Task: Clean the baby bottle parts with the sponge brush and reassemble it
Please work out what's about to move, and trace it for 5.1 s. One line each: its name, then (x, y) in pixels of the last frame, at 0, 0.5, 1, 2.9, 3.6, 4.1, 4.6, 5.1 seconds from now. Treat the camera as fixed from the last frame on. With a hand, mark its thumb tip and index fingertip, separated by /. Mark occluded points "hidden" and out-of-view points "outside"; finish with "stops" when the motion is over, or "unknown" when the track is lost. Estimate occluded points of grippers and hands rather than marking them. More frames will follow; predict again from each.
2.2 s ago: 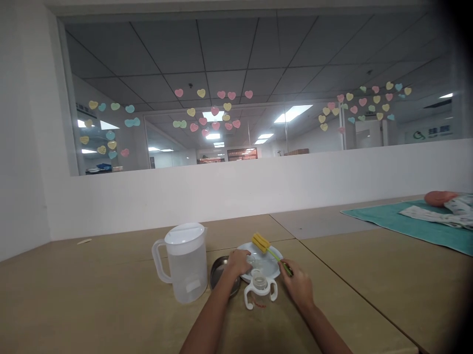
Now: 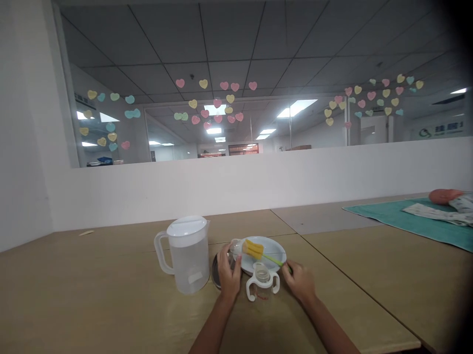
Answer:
yellow sponge brush with green handle: (264, 256) (266, 252) (268, 247) (269, 248) (263, 255) (269, 247) (264, 254) (264, 253)
clear dome bottle cap: (236, 248) (239, 252) (227, 253) (222, 258) stops
clear silicone nipple: hidden hidden hidden (256, 260) (240, 254) (239, 250) stops
left hand: (237, 256)/(231, 245) (240, 259)/(237, 247) (223, 258)/(224, 245) (257, 261)/(259, 262) (240, 257)/(241, 254) stops
right hand: (285, 263)/(285, 272) (286, 263)/(284, 269) (288, 258)/(287, 266) (288, 257)/(286, 262) (284, 260)/(283, 266) (291, 256)/(290, 266) stops

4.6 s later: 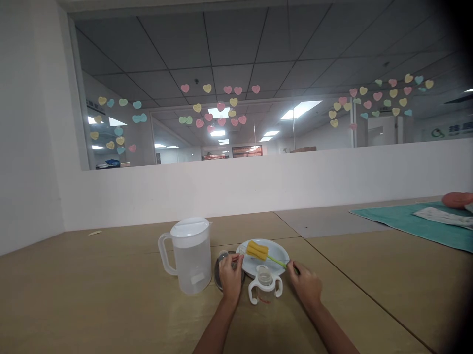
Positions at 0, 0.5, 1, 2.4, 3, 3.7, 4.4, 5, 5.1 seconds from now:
clear silicone nipple: (242, 252) (243, 251) (230, 255) (227, 268) (227, 268) (227, 268) hidden hidden hidden
white screw collar ring: (262, 269) (262, 269) (262, 269) hidden (256, 265) (250, 252) (233, 257) (234, 257) (225, 267)
left hand: (241, 256)/(240, 257) (242, 258)/(242, 256) (231, 255)/(232, 250) unknown

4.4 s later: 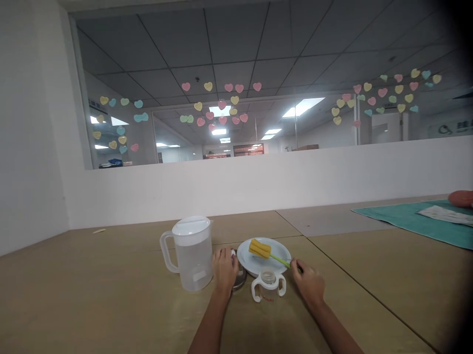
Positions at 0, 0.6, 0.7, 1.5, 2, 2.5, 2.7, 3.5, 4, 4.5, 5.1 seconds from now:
yellow sponge brush with green handle: (271, 255) (273, 252) (273, 252) (272, 252) (273, 252) (274, 251) (275, 251) (285, 243) (272, 263) (271, 261) (272, 266)
clear baby bottle with white handles: (268, 286) (268, 286) (268, 286) (268, 286) (268, 286) (268, 286) (278, 287) (254, 261) (235, 254) (236, 254) (253, 258)
white screw collar ring: (234, 255) (235, 255) (225, 266) stops
left hand: (232, 254)/(234, 250) (237, 257)/(238, 256) (249, 261)/(250, 258) (234, 256)/(238, 252) (230, 265)/(232, 261) (244, 258)/(247, 253) (281, 297)/(279, 276) (261, 269)/(249, 249) (239, 258)/(245, 246) (240, 261)/(252, 251) (257, 266)/(269, 262)
right hand: (294, 260)/(293, 266) (296, 259)/(295, 266) (296, 259)/(295, 266) (296, 259)/(296, 266) (296, 258)/(295, 265) (296, 257)/(295, 265) (296, 257)/(294, 265) (304, 255)/(301, 267) (295, 261)/(295, 271) (296, 261)/(297, 271) (289, 265)/(290, 274)

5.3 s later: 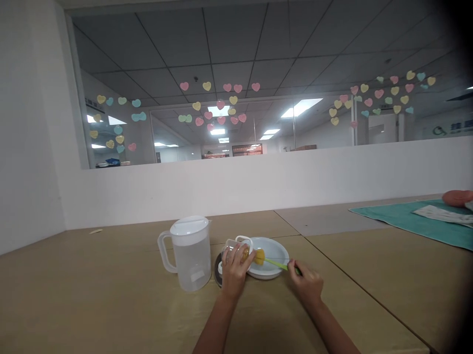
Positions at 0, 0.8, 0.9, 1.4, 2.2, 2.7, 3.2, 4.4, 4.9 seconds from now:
yellow sponge brush with green handle: (265, 260) hidden hidden hidden (286, 273) stops
clear baby bottle with white handles: (240, 252) (263, 277) (271, 282) stops
bottle straw with disc and white weight ball: (229, 273) (229, 273) (229, 273) (229, 273) (228, 262) (228, 257) (238, 247) (242, 256) (239, 255)
thin wire straw brush: (272, 257) (272, 257) (272, 257) (272, 257) (272, 257) (270, 258) (274, 257) (213, 227) hidden
left hand: (244, 259)/(257, 252) (269, 288)/(255, 258) (276, 296)/(264, 264) (278, 297)/(269, 266) (239, 264)/(240, 266) (230, 260)/(233, 259) (241, 255)/(242, 244) (248, 256)/(252, 256) (247, 255)/(250, 255)
right hand: (292, 260)/(293, 268) (292, 266)/(290, 263) (292, 269)/(288, 264) (288, 272)/(287, 273) (286, 258)/(285, 261) (288, 256)/(286, 260) (286, 256)/(285, 261) (274, 225)/(269, 234) (254, 238)/(254, 248)

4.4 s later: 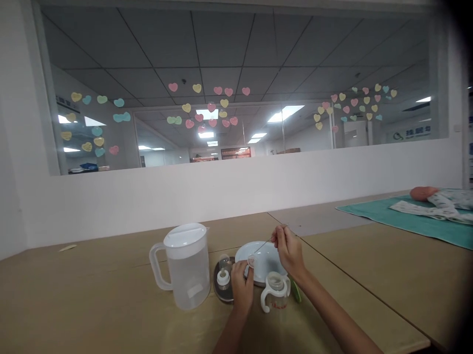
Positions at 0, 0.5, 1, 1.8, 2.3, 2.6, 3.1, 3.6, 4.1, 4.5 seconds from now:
bottle straw with disc and white weight ball: (249, 265) (247, 265) (250, 270) (254, 259) (256, 258) (255, 259) (252, 260) (250, 257) (250, 254) (259, 268)
thin wire straw brush: (262, 246) (252, 252) (250, 260) (258, 248) (258, 247) (254, 248) (274, 249) (273, 250) (273, 253) (274, 259)
left hand: (251, 264)/(254, 263) (250, 264)/(253, 263) (255, 265)/(258, 264) (259, 255)/(263, 253) (256, 259)/(261, 257) (252, 259)/(258, 259) (255, 260)/(260, 257) (250, 259)/(254, 256) (248, 254)/(251, 252) (256, 265)/(260, 265)
right hand: (278, 230)/(272, 239) (260, 245)/(260, 255) (251, 253)/(253, 262) (260, 247)/(260, 258) (265, 257)/(260, 264) (268, 263)/(262, 265) (302, 250)/(299, 253) (310, 246)/(306, 250) (289, 259)/(288, 262) (290, 259)/(288, 261)

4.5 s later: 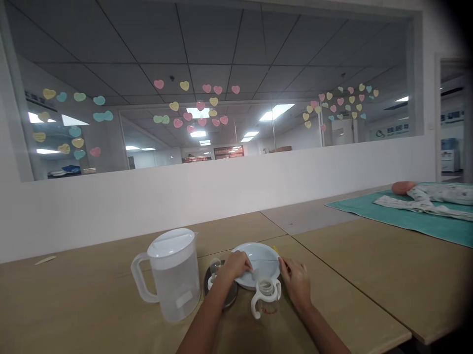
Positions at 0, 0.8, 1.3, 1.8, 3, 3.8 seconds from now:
white screw collar ring: (212, 282) (212, 282) (212, 282) (212, 282) (227, 270) (240, 270)
bottle straw with disc and white weight ball: (251, 271) (254, 258) (261, 269) (263, 292) (263, 300) (263, 300)
left hand: (248, 269)/(252, 269) (250, 248)/(254, 245) (262, 265)/(264, 263) (258, 286)/(265, 279) (221, 270)/(228, 259) (235, 273)/(239, 266)

